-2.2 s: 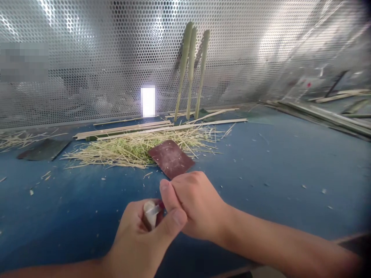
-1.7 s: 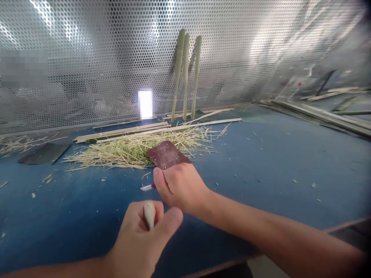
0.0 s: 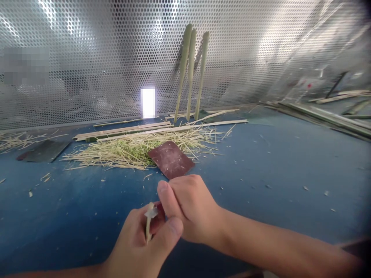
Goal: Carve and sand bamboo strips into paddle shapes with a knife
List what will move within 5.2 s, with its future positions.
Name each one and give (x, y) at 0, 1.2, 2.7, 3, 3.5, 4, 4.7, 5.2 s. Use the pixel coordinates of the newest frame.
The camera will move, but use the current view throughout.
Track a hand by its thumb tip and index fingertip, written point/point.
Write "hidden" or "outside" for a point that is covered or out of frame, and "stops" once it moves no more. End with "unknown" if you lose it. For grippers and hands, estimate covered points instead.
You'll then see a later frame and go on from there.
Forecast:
paddle-shaped bamboo strip: (149, 229) (142, 242) (151, 218) (157, 225) (148, 238) (149, 202) (153, 209) (154, 209)
small red-handled carving knife: (158, 208) (182, 159) (162, 208) (158, 193) (167, 196) (166, 187) (168, 198) (167, 201)
left hand: (181, 210)/(167, 238) (155, 201)/(148, 249) (182, 213)/(167, 224) (177, 207)/(159, 234) (152, 218)/(155, 243) (159, 192)/(155, 207) (176, 202)/(162, 218) (182, 201)/(160, 219)
right hand: (160, 184)/(177, 213) (184, 145)/(197, 173) (168, 188)/(176, 206) (167, 176)/(175, 192) (167, 177)/(178, 201) (169, 186)/(169, 190) (168, 198)/(172, 198) (169, 198)/(176, 202)

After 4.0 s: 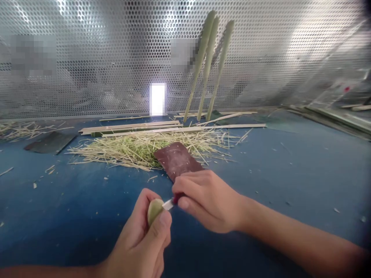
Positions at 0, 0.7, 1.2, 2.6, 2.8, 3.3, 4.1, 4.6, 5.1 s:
paddle-shaped bamboo strip: (154, 213) (157, 221) (159, 223) (163, 230) (165, 231) (166, 229) (168, 233) (171, 232) (171, 234)
small red-handled carving knife: (175, 200) (177, 212) (176, 215) (176, 202) (177, 196) (180, 219) (184, 175) (192, 170) (183, 167)
left hand: (166, 205)/(160, 219) (186, 219)/(167, 230) (194, 219)/(165, 234) (184, 216)/(161, 243) (192, 221)/(163, 246) (196, 225)/(165, 245) (196, 230)/(164, 256) (191, 238)/(169, 260) (195, 241)/(170, 259)
right hand: (179, 200)/(178, 202) (176, 213)/(180, 210) (177, 212)/(185, 216) (175, 201)/(190, 209) (178, 195)/(189, 203) (176, 197)/(190, 217) (183, 161)/(199, 184) (189, 154)/(188, 160) (191, 153)/(199, 183)

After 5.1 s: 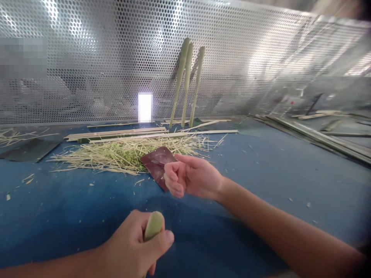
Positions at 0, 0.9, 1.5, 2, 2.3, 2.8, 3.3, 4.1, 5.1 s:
paddle-shaped bamboo strip: (154, 228) (153, 228) (153, 228) (153, 228) (154, 228) (156, 231) (141, 226) (114, 237) (157, 164)
small red-handled carving knife: (163, 164) (163, 164) (163, 164) (163, 164) (163, 164) (164, 166) (154, 182) hidden (110, 164)
left hand: (174, 231)/(152, 251) (171, 231)/(151, 254) (172, 232)/(151, 254) (171, 232)/(151, 253) (172, 231)/(150, 258) (171, 230)/(163, 263) (156, 211)/(166, 196) (113, 145)/(129, 138) (118, 162)/(123, 168)
right hand: (171, 153)/(177, 178) (175, 156)/(174, 175) (180, 160)/(182, 173) (173, 156)/(177, 171) (165, 168)/(170, 170) (162, 170)/(168, 174) (153, 202)/(163, 205) (96, 267)/(98, 271) (156, 163)/(168, 178)

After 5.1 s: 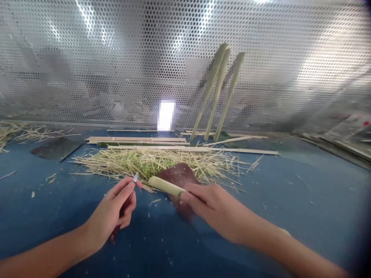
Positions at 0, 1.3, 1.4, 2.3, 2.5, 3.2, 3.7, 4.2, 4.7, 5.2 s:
paddle-shaped bamboo strip: (179, 192) (212, 230) (226, 225) hidden hidden hidden hidden hidden hidden hidden
left hand: (134, 182)/(139, 188) (137, 190)/(147, 201) (130, 183)/(145, 200) unknown
right hand: (178, 192)/(192, 213) (214, 245)/(205, 244) unknown

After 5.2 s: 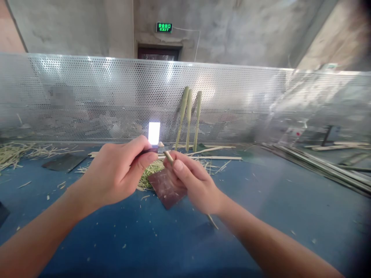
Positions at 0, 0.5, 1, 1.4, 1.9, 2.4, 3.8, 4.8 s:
paddle-shaped bamboo strip: (172, 161) (172, 160) (174, 162) (167, 178) (177, 167) (173, 159) (179, 165) (170, 171)
small red-handled carving knife: (147, 151) (144, 146) (151, 153) (138, 134) (158, 157) (151, 145) (157, 154) hidden
left hand: (154, 154)/(148, 162) (150, 148)/(142, 160) (156, 156)/(149, 167) (140, 138)/(134, 150) (159, 158)/(152, 171) (147, 144)/(140, 157) (159, 157)/(153, 169) (138, 136)/(130, 149)
right hand: (172, 158)/(172, 173) (173, 163)/(175, 179) (174, 163)/(175, 179) (169, 175)/(172, 189) (180, 162)/(185, 185) (180, 164)/(185, 187) (183, 163)/(189, 185) (171, 168)/(175, 185)

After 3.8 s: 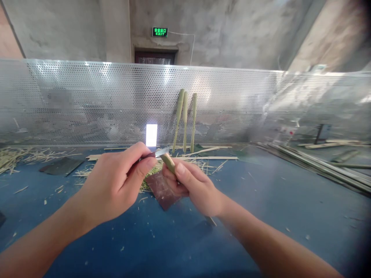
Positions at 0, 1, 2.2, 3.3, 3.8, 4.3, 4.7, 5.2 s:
paddle-shaped bamboo strip: (171, 165) (164, 172) (153, 163) (165, 156) (163, 154) (160, 160) stops
left hand: (152, 158)/(147, 170) (134, 138)/(125, 152) (117, 128)/(109, 140) (150, 150)/(141, 160) (151, 152)/(144, 163) (148, 157)/(145, 166) (148, 158)/(145, 167) (148, 160)/(147, 169)
right hand: (174, 163)/(181, 184) (163, 168)/(168, 185) (153, 167)/(162, 180) (165, 159)/(170, 173) (163, 154)/(170, 168) (158, 162)/(166, 171) stops

